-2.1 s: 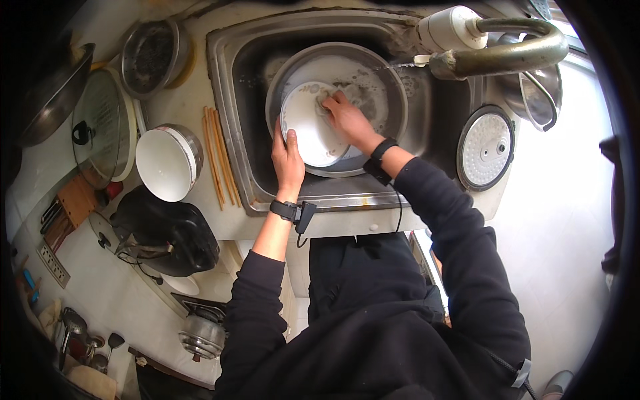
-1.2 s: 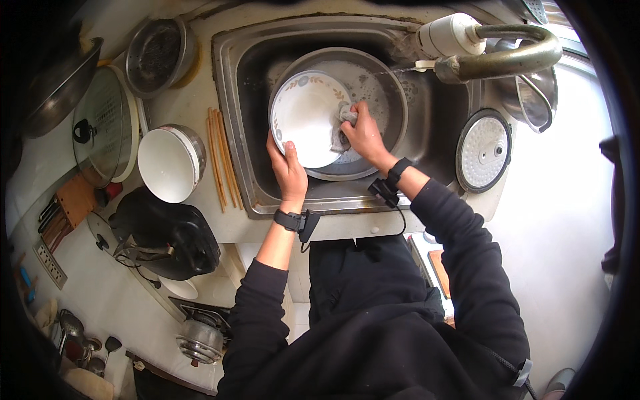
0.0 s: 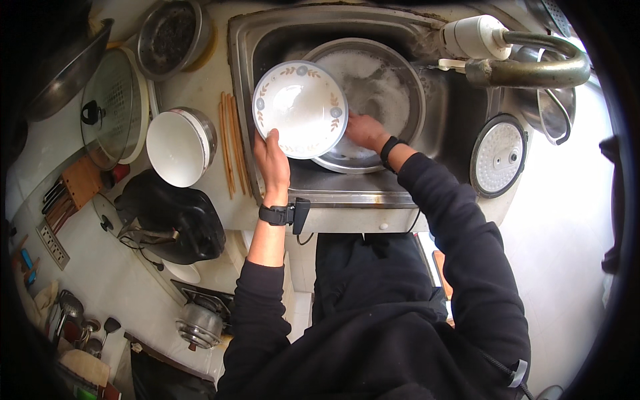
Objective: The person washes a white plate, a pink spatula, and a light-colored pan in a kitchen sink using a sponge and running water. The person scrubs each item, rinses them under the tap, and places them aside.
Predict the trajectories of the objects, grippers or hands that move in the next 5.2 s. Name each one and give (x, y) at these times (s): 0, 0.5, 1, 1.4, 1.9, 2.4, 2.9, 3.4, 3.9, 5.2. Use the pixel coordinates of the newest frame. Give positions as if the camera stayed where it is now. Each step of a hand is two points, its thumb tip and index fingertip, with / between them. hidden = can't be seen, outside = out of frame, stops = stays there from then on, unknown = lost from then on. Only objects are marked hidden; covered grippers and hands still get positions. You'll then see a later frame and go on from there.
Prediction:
white plate with floral rim: (300, 109) (307, 105) (314, 104) (321, 112) (328, 119) (351, 99) (337, 133) (321, 125) (319, 121) (328, 118)
gray dishcloth: (368, 101) (368, 106) (332, 122) (349, 116) (323, 84) (391, 106) (356, 128) (375, 85) (366, 81) (361, 96)
left hand: (273, 130)/(272, 115) (280, 120)/(282, 112) (283, 118)/(290, 111) (281, 120)/(295, 116) (296, 126)/(294, 110) (312, 107)/(304, 107) (320, 124)/(326, 122) (316, 130)/(312, 123) (313, 128)/(308, 120) (318, 147)/(317, 132)
right hand: (346, 132)/(339, 121) (366, 116)/(363, 97) (337, 142)/(329, 127) (355, 126)/(345, 115) (322, 87)/(315, 66) (384, 109)/(395, 100) (366, 157)/(357, 143) (368, 109)/(357, 93) (362, 93)/(367, 78) (357, 93)/(343, 98)

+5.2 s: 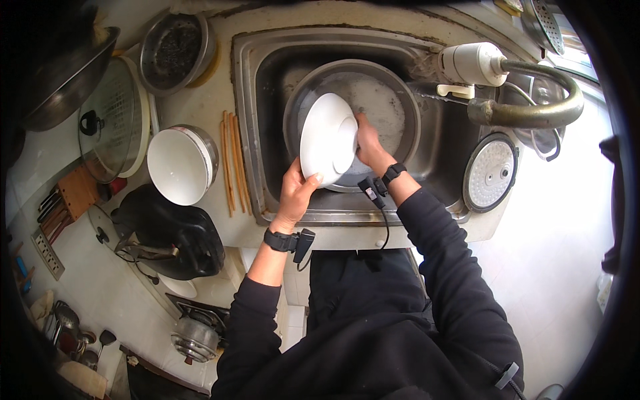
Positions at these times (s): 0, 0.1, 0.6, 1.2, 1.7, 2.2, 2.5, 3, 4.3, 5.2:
white plate with floral rim: (328, 140) (326, 146) (313, 147) (316, 138) (324, 147) (331, 154) (320, 154) (310, 149) (328, 156) (313, 184)
gray dishcloth: (358, 116) (360, 109) (364, 113) (325, 102) (314, 101) (353, 105) (369, 100) (362, 134) (357, 113) (321, 141)
left hand: (318, 169)/(317, 153) (310, 162)/(312, 143) (291, 147)/(293, 135) (300, 144)/(301, 131) (313, 161)/(311, 146) (306, 167)/(306, 147) (296, 161)/(296, 143) (285, 157)/(282, 142) (305, 172)/(303, 157) (315, 180)/(314, 167)
right hand: (354, 113)/(341, 117) (355, 106)/(346, 111) (357, 137)/(347, 129) (327, 119)/(322, 96) (318, 103)/(309, 92) (352, 104)/(346, 105) (359, 111)/(359, 98) (363, 135)/(361, 127) (360, 123)/(357, 104) (319, 156)/(319, 143)

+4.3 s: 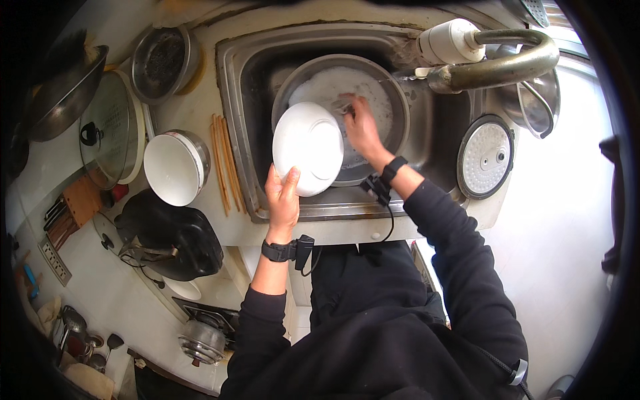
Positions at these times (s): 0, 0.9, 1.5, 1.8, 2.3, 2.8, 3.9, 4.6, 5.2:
white plate with floral rim: (308, 148) (304, 166) (322, 171) (334, 165) (292, 249) (196, 314) (182, 283) (180, 289) (180, 289)
gray dishcloth: (345, 107) (306, 136) (366, 124) (319, 164) (242, 233) (191, 283) (179, 268) (242, 352) (230, 362)
pink spatula: hidden hidden hidden hidden hidden (230, 364) (230, 364) (230, 364) (230, 348)
left hand: (294, 168)/(291, 153) (304, 174)/(302, 162) (317, 201)/(315, 192) (346, 212)/(351, 200) (319, 270)/(320, 262) (222, 324)/(216, 318) (210, 284)/(201, 278) (258, 360)/(254, 357) (238, 354)/(233, 351)
right hand: (348, 116)/(344, 98) (305, 150)/(304, 138) (361, 117)/(355, 116) (370, 112)/(356, 116) (329, 181)/(325, 186) (193, 292)/(195, 284) (179, 273)/(174, 264) (241, 356)/(241, 353) (229, 364)/(229, 362)

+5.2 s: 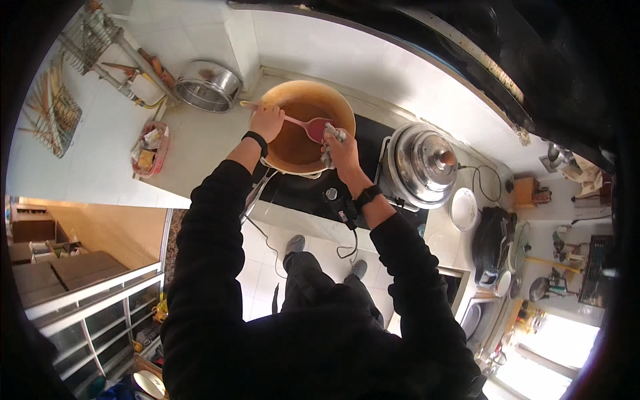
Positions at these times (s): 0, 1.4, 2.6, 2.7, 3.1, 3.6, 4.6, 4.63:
gray dishcloth: (332, 141) (463, 332) (457, 307) (459, 309) (449, 317) (455, 315) (454, 334) (455, 335)
pink spatula: (304, 125) (468, 315) (460, 313) (462, 315) (463, 313) (463, 316) (454, 314) (455, 313)
left hand: (274, 124)/(279, 115) (457, 311)/(456, 308) (456, 312)/(453, 309) (457, 314)/(454, 311) (457, 312)/(454, 310) (456, 315)/(453, 313) (448, 308)/(448, 306) (448, 308)/(448, 306)
right hand: (326, 134)/(325, 133) (468, 329)/(466, 328) (451, 311)/(457, 306) (454, 313)/(459, 309) (449, 319)/(450, 315) (456, 315)/(455, 315) (456, 332)/(453, 336) (457, 333)/(454, 337)

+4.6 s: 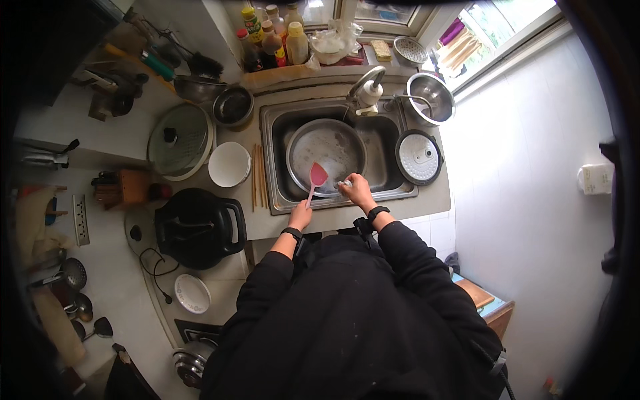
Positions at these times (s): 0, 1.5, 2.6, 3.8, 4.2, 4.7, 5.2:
gray dishcloth: (343, 184) (327, 159) (345, 163) (309, 154) (331, 146) (322, 157) (313, 167)
pink spatula: (313, 186) (306, 177) (311, 169) (310, 171) (311, 174) stops
right hand: (339, 185)/(347, 181) (331, 165)/(327, 160) (345, 167)/(343, 158) (309, 158)/(308, 151) (329, 152)/(330, 148) (320, 157)/(320, 154) (313, 165)/(309, 157)

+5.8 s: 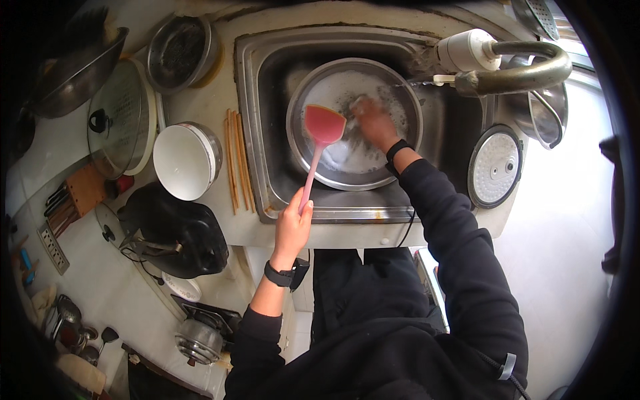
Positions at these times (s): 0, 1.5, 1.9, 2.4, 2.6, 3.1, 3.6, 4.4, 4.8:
gray dishcloth: (357, 106) (355, 138) (366, 110) (324, 128) (317, 146) (325, 128) (341, 138) (340, 109) (323, 99)
pink spatula: (319, 149) (319, 132) (317, 132) (328, 134) (321, 133) (330, 134) (316, 130) (306, 143) (318, 139)
left hand: (310, 201)/(304, 186) (310, 177)/(306, 165) (308, 178)/(308, 172) (316, 168)/(326, 183) (311, 164)/(321, 180) (319, 168)/(328, 189) (317, 162)/(318, 183) (306, 173)/(315, 174) (305, 179)/(320, 177)
right hand: (360, 124)/(357, 110) (353, 139)/(359, 125) (363, 128)/(358, 118) (329, 110)/(321, 117) (318, 130)/(312, 144) (325, 116)/(321, 123) (339, 143)/(348, 137) (332, 134)/(335, 120) (325, 117)/(324, 96)

